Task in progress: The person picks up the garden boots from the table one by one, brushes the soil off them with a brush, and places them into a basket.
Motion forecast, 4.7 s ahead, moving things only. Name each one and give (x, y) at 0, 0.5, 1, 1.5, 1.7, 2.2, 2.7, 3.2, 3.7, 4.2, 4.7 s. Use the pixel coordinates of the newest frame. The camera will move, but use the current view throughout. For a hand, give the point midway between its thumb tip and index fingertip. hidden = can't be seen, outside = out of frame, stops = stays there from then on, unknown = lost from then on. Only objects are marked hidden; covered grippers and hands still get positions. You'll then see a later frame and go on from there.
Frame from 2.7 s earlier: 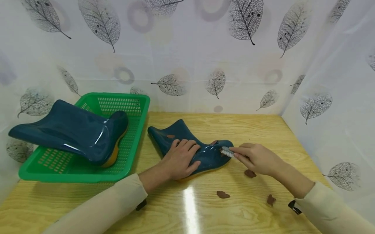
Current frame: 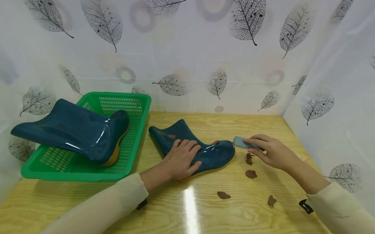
dark teal rubber boot: (193, 155) (193, 155) (193, 154) (192, 155) (192, 157) (193, 163) stops
small light blue scrub brush: (243, 143) (238, 143) (233, 139) (234, 140) (234, 140) (221, 137) (184, 137) (174, 140) (176, 139) (173, 140) (176, 137)
left hand: (201, 155) (201, 155) (203, 153) (208, 154) (208, 159) (201, 162) (190, 166) stops
right hand: (246, 147) (242, 144) (238, 142) (238, 143) (238, 142) (224, 141) (188, 140) (176, 143) stops

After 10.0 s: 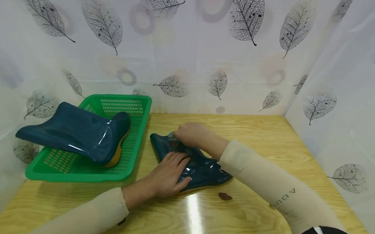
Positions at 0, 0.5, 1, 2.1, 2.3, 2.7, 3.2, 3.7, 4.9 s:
small light blue scrub brush: (173, 136) (178, 141) (170, 137) (185, 141) (177, 135) (179, 140) (184, 141) (196, 141) (193, 143)
right hand: (180, 141) (186, 145) (176, 143) (191, 145) (183, 141) (182, 145) (189, 146) (202, 145) (198, 145)

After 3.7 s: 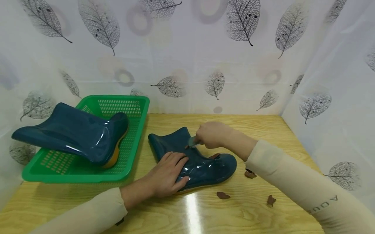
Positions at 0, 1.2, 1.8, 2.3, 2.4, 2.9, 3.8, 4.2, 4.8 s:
small light blue scrub brush: (194, 141) (191, 142) (195, 143) (192, 146) (192, 145) (196, 143) (189, 149) (192, 143) (226, 146)
right hand: (200, 145) (195, 144) (200, 146) (197, 150) (199, 149) (203, 147) (194, 152) (197, 148) (230, 147)

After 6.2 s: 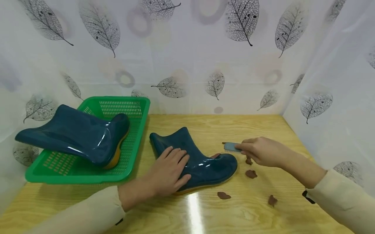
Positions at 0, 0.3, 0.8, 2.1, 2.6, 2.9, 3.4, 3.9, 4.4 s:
dark teal rubber boot: (192, 164) (192, 164) (191, 165) (186, 155) (190, 133) (188, 125) (188, 135) (193, 146) (185, 159)
small light blue scrub brush: (233, 147) (234, 145) (233, 149) (233, 149) (235, 147) (235, 145) (238, 140) (237, 141) (234, 141)
left hand: (190, 166) (183, 142) (174, 142) (167, 116) (173, 96) (172, 104) (168, 125) (165, 155) (161, 182)
right hand: (239, 152) (240, 151) (239, 153) (238, 153) (241, 151) (241, 150) (243, 145) (243, 145) (239, 147)

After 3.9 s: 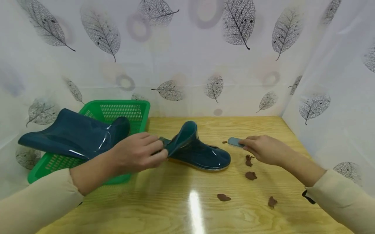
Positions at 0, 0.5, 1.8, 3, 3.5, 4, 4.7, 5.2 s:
dark teal rubber boot: (192, 148) (184, 161) (183, 163) stops
small light blue scrub brush: (236, 142) (233, 143) (205, 141) (212, 137) (209, 141) (206, 142) (206, 140) (212, 140)
left hand: (164, 156) (160, 183) (148, 181) (149, 186) stops
right hand: (242, 147) (239, 148) (211, 145) (216, 142) (214, 146) (213, 146) (213, 145) (217, 144)

